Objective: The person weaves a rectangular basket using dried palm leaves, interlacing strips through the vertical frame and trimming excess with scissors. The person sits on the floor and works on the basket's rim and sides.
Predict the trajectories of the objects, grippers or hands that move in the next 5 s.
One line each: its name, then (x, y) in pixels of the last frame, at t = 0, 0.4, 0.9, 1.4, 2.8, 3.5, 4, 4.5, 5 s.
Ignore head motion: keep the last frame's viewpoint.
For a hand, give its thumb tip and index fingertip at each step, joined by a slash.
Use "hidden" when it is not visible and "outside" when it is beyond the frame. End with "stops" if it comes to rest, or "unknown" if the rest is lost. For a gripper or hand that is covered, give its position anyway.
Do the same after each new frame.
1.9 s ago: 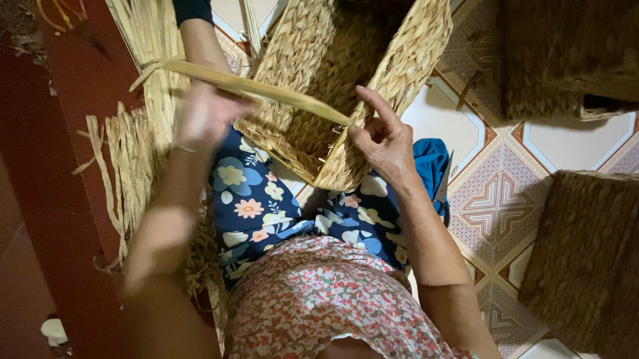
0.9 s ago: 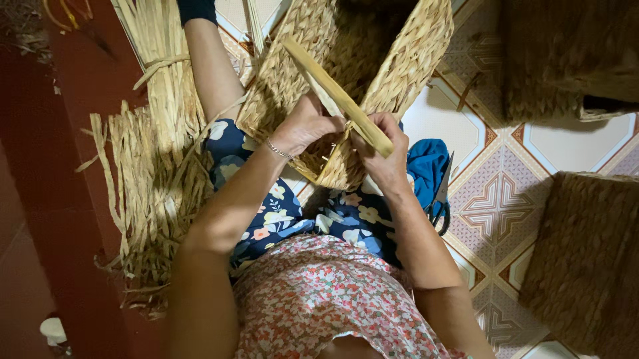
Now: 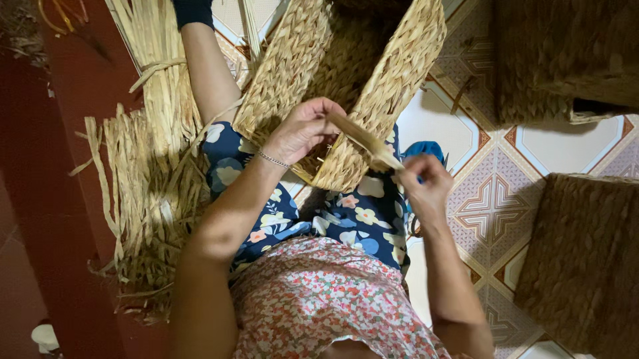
long dried leaf strip: (367, 143) (398, 184) (373, 159) (361, 160) (226, 98) (280, 104) (276, 107) (292, 107) (297, 110)
left hand: (337, 124)/(341, 113) (336, 130)/(342, 119) (349, 127)/(344, 121) (352, 126)/(350, 124) (131, 64)/(119, 56) (261, 96)/(279, 99) (328, 126)/(321, 114) (336, 129)/(330, 119) (335, 129)/(337, 118)
right hand: (404, 168)/(410, 173) (450, 233)/(456, 236) (388, 166)/(388, 158) (363, 171)/(373, 182) (346, 136)/(358, 88) (349, 134)/(361, 89) (347, 134)/(360, 89) (347, 134)/(367, 108) (348, 139)/(351, 134)

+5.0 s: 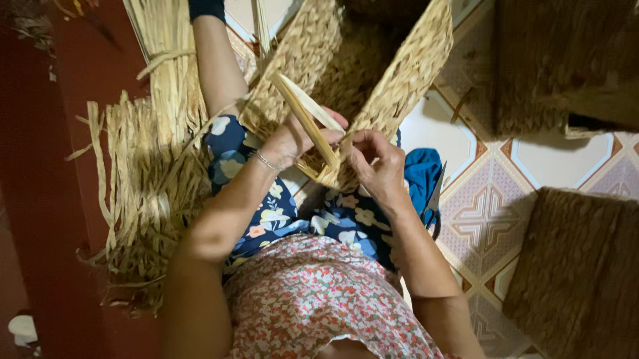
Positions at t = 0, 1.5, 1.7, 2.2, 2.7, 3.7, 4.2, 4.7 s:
long dried leaf strip: (302, 115) (354, 156) (352, 158) (321, 191) (257, 110) (260, 107) (295, 116) (305, 102)
left hand: (338, 136)/(341, 125) (339, 140)/(336, 139) (340, 137)/(335, 138) (338, 134)/(332, 138) (241, 96)/(247, 96) (211, 90)/(220, 91) (323, 138)/(318, 125) (333, 138)/(331, 134)
right hand: (351, 147)/(354, 141) (354, 164)/(364, 173) (351, 167)/(362, 182) (330, 201)/(332, 201) (343, 141)/(353, 103) (343, 144)/(354, 141) (344, 147)/(351, 141) (345, 146)/(348, 140)

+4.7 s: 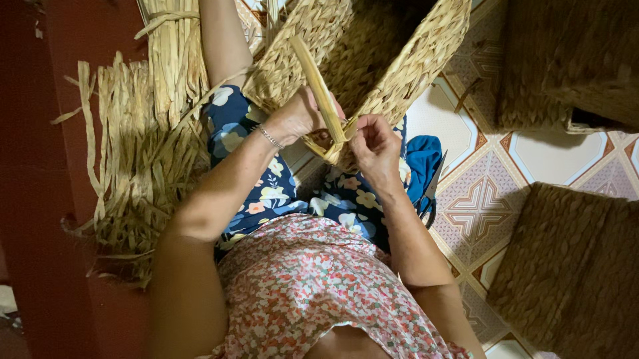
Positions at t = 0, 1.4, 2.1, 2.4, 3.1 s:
rectangular woven basket: (356, 62) (358, 70) (365, 68) (363, 69) (369, 74)
long dried leaf strip: (316, 85) (386, 181) (355, 153) (351, 164) (303, 170)
left hand: (341, 125)/(340, 121) (341, 133)/(346, 121) (342, 136)/(343, 125) (343, 136)/(339, 135) (334, 127)/(327, 134)
right hand: (353, 134)/(356, 128) (424, 226)/(427, 229) (353, 162)/(361, 166) (348, 173)/(350, 185) (313, 206)/(315, 203)

